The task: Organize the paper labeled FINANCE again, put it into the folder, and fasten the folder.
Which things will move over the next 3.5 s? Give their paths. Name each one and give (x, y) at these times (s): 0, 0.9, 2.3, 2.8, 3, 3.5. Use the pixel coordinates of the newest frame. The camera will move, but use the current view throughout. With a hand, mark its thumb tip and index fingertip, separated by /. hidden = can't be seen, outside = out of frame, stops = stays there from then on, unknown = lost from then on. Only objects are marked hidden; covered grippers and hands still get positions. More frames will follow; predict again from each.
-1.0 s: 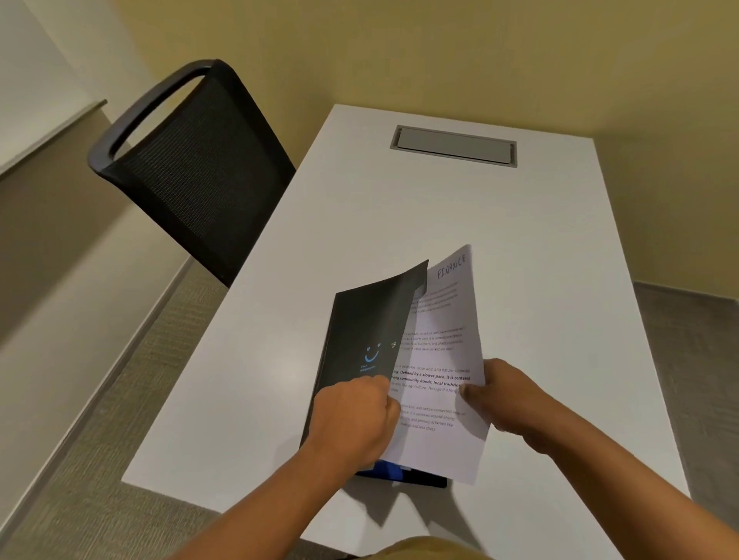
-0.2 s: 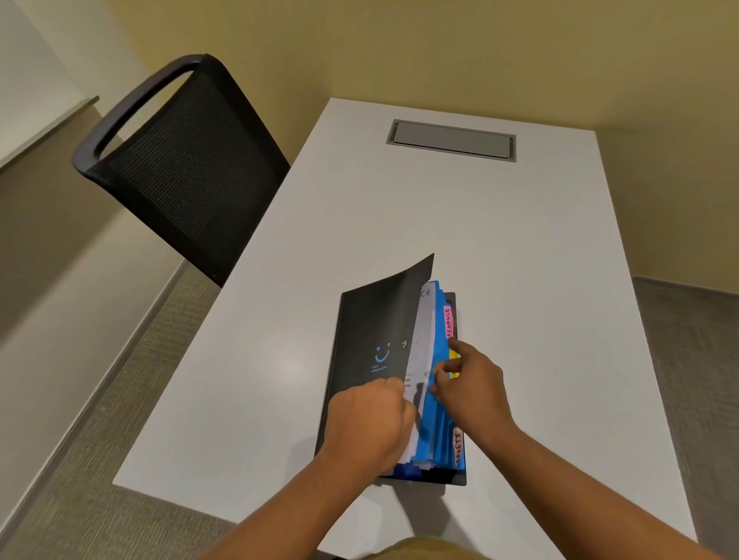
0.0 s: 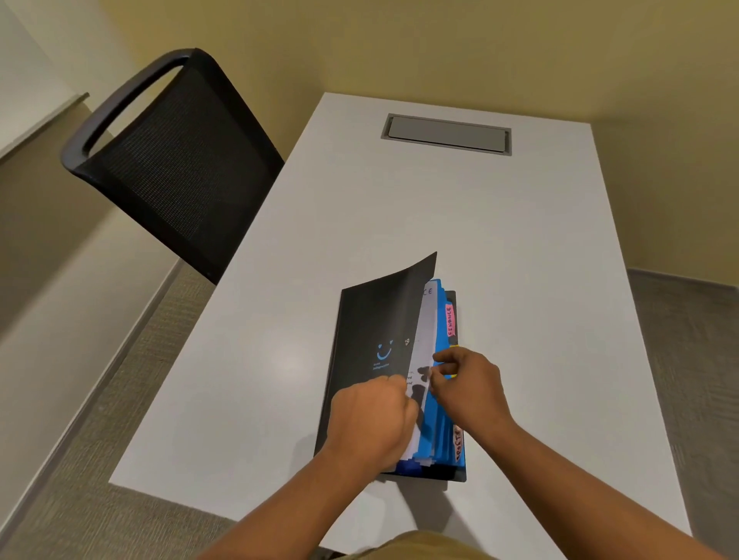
black smiley-face folder: (381, 367) (450, 367) stops
left hand: (419, 389)/(405, 384) (519, 406)/(501, 400) (446, 399)/(424, 339) (446, 399)/(425, 339) (447, 400)/(425, 339) (428, 388)/(416, 335)
right hand: (432, 368)/(435, 355) (543, 421)/(542, 419) (489, 360)/(516, 368) (489, 361)/(515, 370) (491, 359)/(521, 368) (492, 402)/(505, 389)

